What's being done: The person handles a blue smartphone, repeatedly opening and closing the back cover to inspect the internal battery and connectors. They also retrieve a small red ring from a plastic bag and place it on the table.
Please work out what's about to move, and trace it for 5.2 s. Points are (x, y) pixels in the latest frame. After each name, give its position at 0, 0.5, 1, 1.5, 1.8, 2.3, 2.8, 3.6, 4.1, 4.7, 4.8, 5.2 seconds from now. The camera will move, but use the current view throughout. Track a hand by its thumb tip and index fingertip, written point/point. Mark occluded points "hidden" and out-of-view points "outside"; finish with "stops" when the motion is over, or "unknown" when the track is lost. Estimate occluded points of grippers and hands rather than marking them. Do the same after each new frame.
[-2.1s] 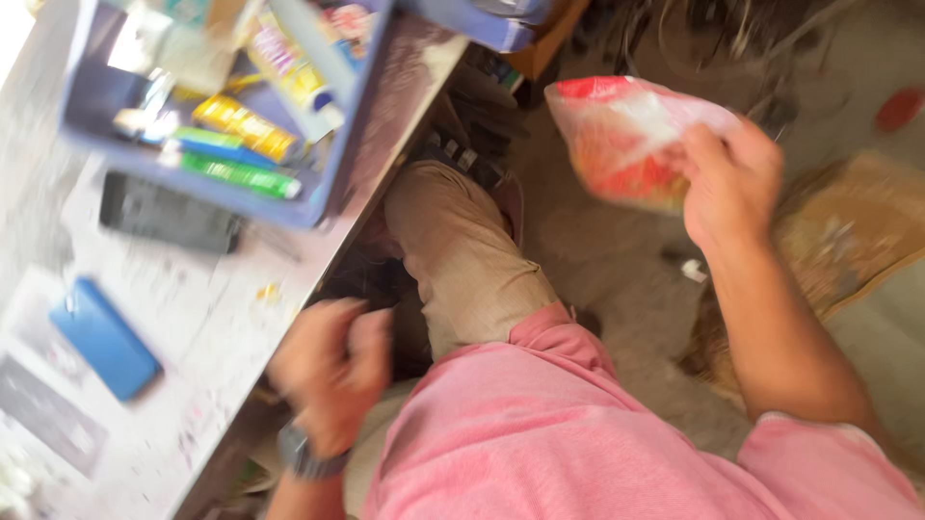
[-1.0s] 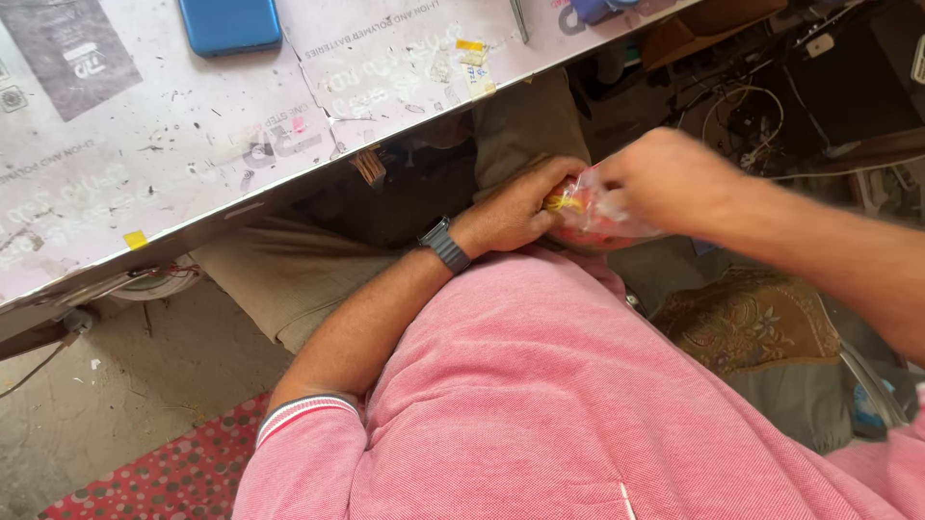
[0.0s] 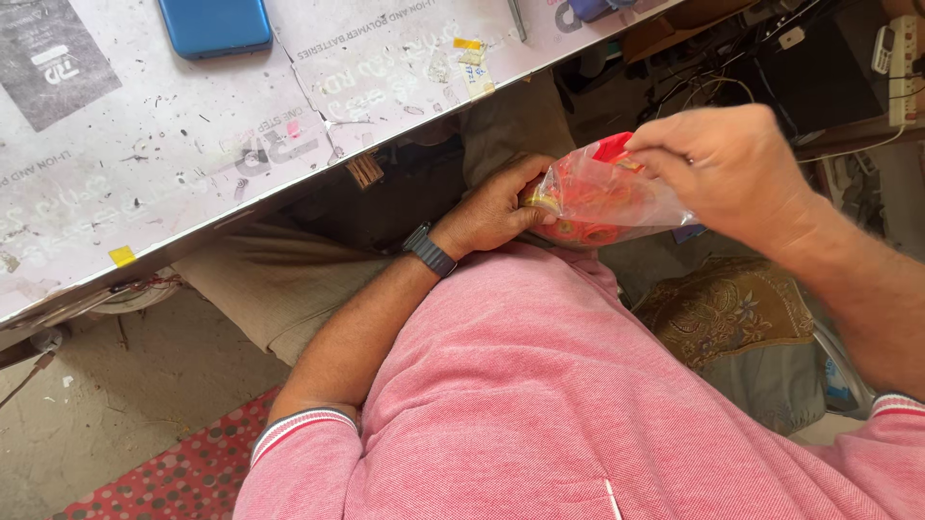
clear and red plastic bag of rubber bands: (604, 196) (637, 191) (618, 192) (575, 204) (593, 194) (618, 189) (616, 184) (721, 148) (652, 176) hidden hidden hidden
pair of red rubber bands: (633, 163) (469, 60) (413, 126) stops
small bunch of red rubber bands: hidden hidden hidden hidden (617, 169) (656, 139) outside (411, 61) stops
left hand: (553, 220)/(560, 167) (562, 218)/(576, 158) (544, 218)/(564, 167) (538, 212)/(551, 161) (536, 218)/(553, 162) (543, 218)/(558, 166) (546, 216)/(559, 159) (505, 184)/(449, 109) (408, 75)/(301, 39) (412, 128)/(346, 80) (439, 218)/(394, 158) (349, 412)/(318, 331)
right hand: (638, 153)/(637, 141) (480, 30)/(474, 16) (607, 145)/(605, 123) (567, 184)/(563, 169) (610, 163)/(603, 152) (658, 120)/(655, 121) outside (761, 184)/(756, 199) (644, 140)/(638, 146) (641, 85)/(650, 87) (540, 66)/(546, 49) (389, 65)/(395, 45)

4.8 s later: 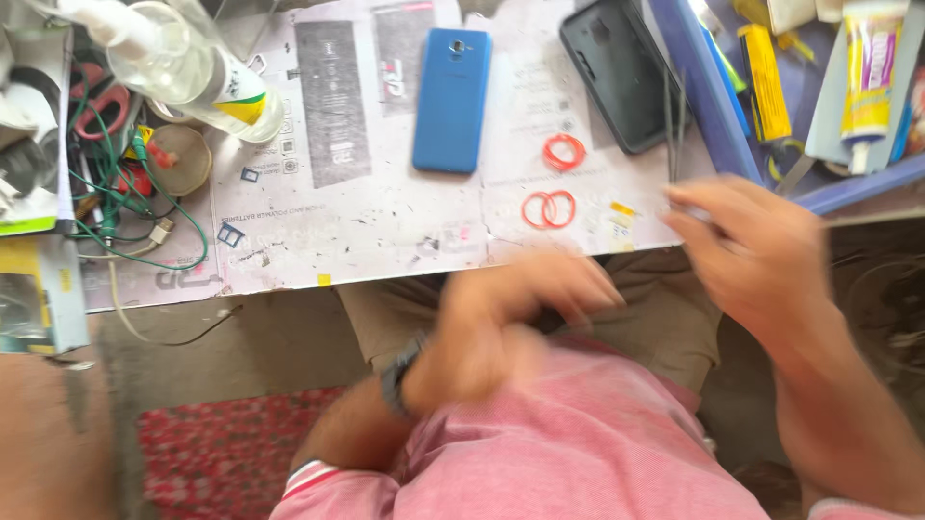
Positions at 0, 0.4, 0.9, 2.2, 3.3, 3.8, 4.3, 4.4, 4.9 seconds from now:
blue smartphone: (451, 101) (451, 101) (451, 135) (476, 106) (447, 110) (458, 140) (448, 135) (443, 136) (448, 215)
left hand: (554, 325)/(534, 263) (448, 453)/(446, 386) (502, 223)/(497, 219) (470, 130)/(422, 114) (385, 101)/(392, 109) (379, 143)/(381, 100) (416, 173)/(389, 136) (423, 182)/(395, 147) (411, 262)/(386, 230)
right hand: (683, 208)/(693, 197) (551, 167)/(560, 151) (569, 170)/(574, 150) (464, 112)/(475, 42) (457, 138)/(455, 139) (465, 163)/(443, 198) (424, 181)/(431, 154) (426, 184)/(432, 163) (438, 237)/(438, 213)

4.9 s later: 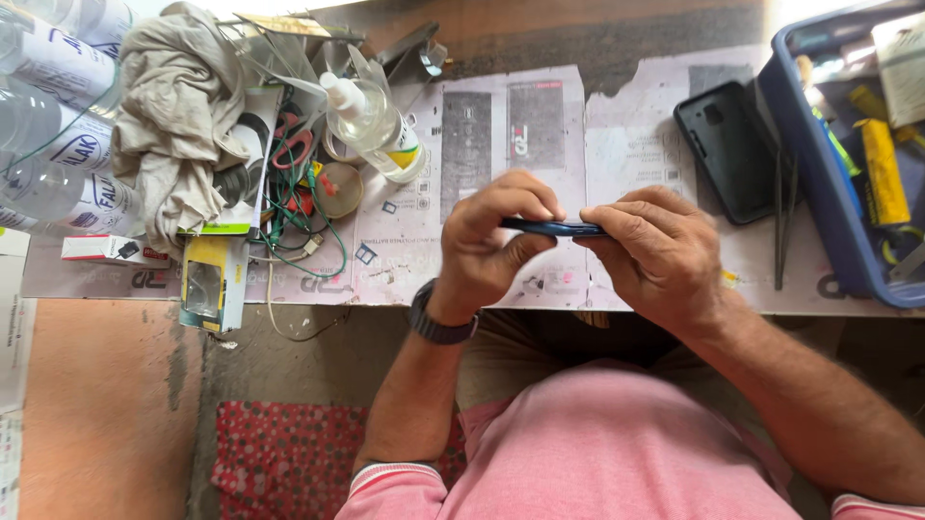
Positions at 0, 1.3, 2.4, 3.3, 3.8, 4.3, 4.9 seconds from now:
blue smartphone: (561, 228) (565, 293) (560, 227) (567, 235) (568, 238) (568, 237) (574, 249)
left hand: (556, 244)/(545, 212) (546, 296)/(534, 260) (539, 239)/(535, 227) (547, 241)/(545, 238) (544, 246)/(544, 248) (544, 246)/(549, 240) (559, 250)/(549, 212)
right hand: (572, 234)/(584, 211) (596, 324)/(559, 268) (569, 233)/(572, 210) (564, 247)/(564, 225) (565, 250)/(566, 230) (564, 247)/(566, 229) (588, 252)/(567, 227)

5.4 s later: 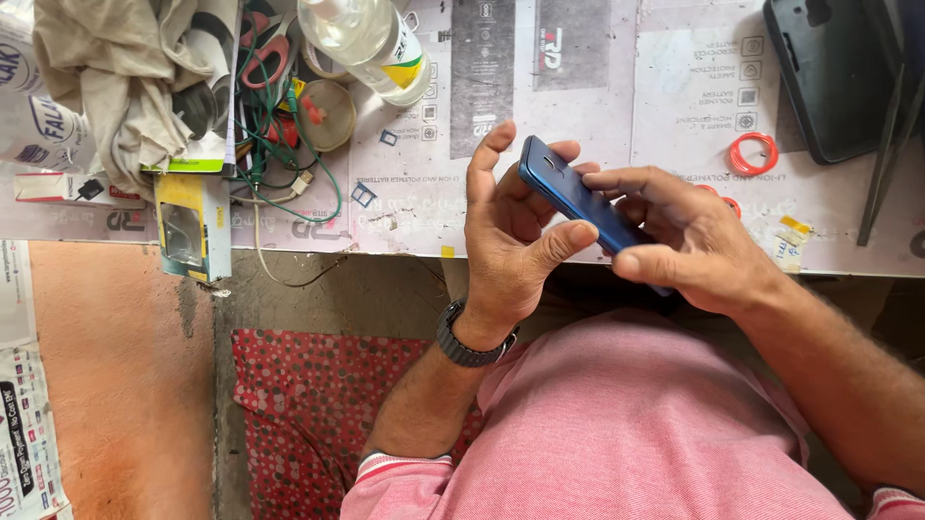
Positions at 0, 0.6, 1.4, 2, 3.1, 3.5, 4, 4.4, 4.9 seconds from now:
left hand: (587, 233)/(521, 132) (591, 238)/(530, 148) (588, 221)/(540, 149) (575, 239)/(570, 214) (594, 229)/(538, 159) (579, 205)/(539, 120) (577, 221)/(550, 112) (579, 226)/(557, 117) (585, 222)/(560, 121)
right hand: (620, 265)/(594, 186) (605, 272)/(588, 193) (605, 222)/(599, 182) (605, 237)/(609, 206) (602, 220)/(613, 198) (614, 249)/(607, 196) (620, 262)/(581, 174) (597, 243)/(541, 169) (602, 245)/(563, 157)

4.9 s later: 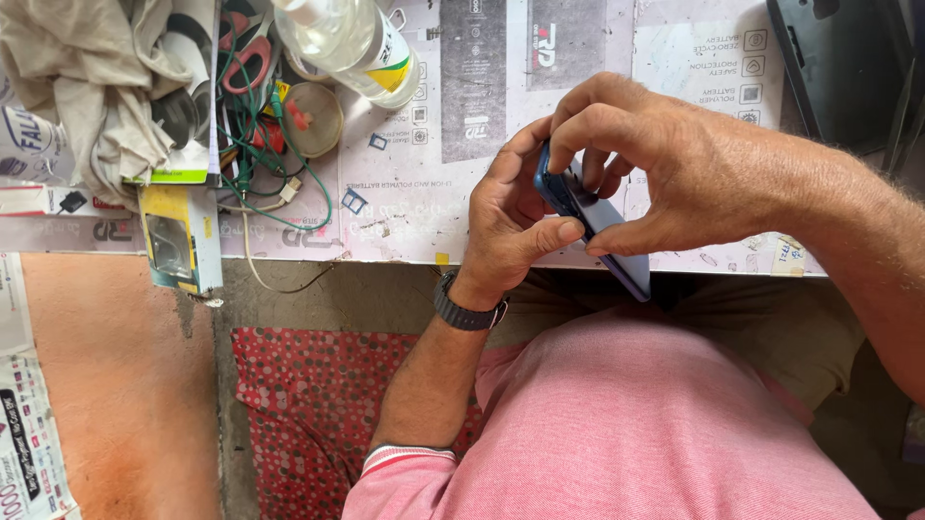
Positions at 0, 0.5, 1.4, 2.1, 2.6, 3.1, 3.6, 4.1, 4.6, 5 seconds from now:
blue smartphone: (591, 224) (598, 218) (599, 197) (594, 214) (593, 201) (595, 205) (594, 200) (613, 181) (610, 187) (609, 195)
left hand: (578, 227)/(552, 119) (584, 230)/(556, 119) (585, 227)/(552, 115) (572, 235)/(557, 120) (553, 202)/(546, 107) (552, 211)/(544, 107) (548, 211)/(540, 111) (572, 216)/(543, 115) (575, 220)/(550, 118) (578, 223)/(551, 120)
right hand: (596, 252)/(552, 161) (608, 248)/(564, 158) (644, 266)/(617, 189) (678, 248)/(631, 172) (719, 157)/(643, 173) (732, 198)/(658, 176) (746, 193)/(670, 172) (674, 255)/(674, 158) (660, 264)/(652, 176) (656, 272)/(643, 189)

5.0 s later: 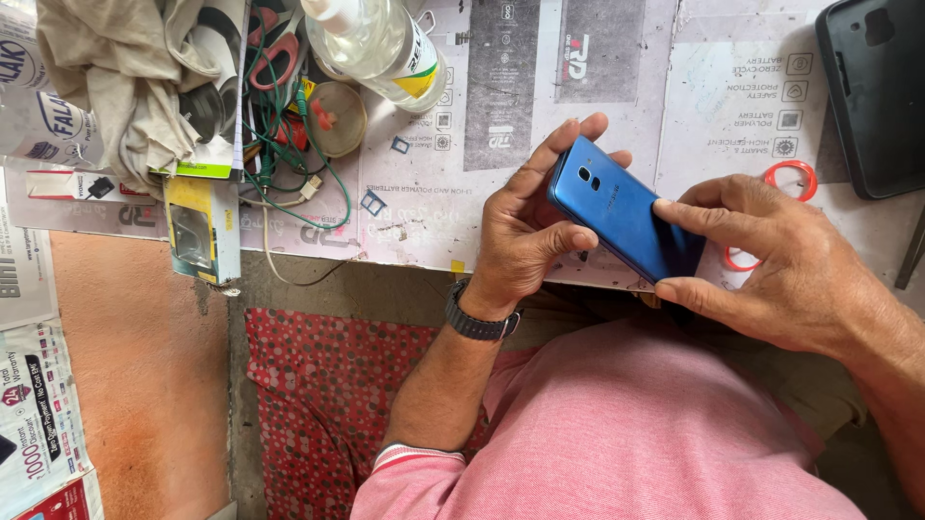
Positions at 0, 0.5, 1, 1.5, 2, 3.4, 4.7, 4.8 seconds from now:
blue smartphone: (626, 214) (612, 207) (618, 210) (621, 210) (620, 212) (619, 201) (615, 193) (617, 193)
left hand: (592, 242)/(573, 135) (573, 214)/(560, 138) (577, 222)/(562, 145) (572, 216)/(568, 148) (568, 203)/(576, 161) (587, 213)/(583, 185) (604, 208)/(604, 183) (604, 208)/(605, 183)
right hand: (668, 295)/(662, 210) (640, 290)/(653, 208) (637, 294)/(657, 212) (646, 292)/(663, 208) (643, 292)/(663, 213) (639, 239)/(636, 212) (626, 205)/(633, 185) (627, 202)/(634, 184)

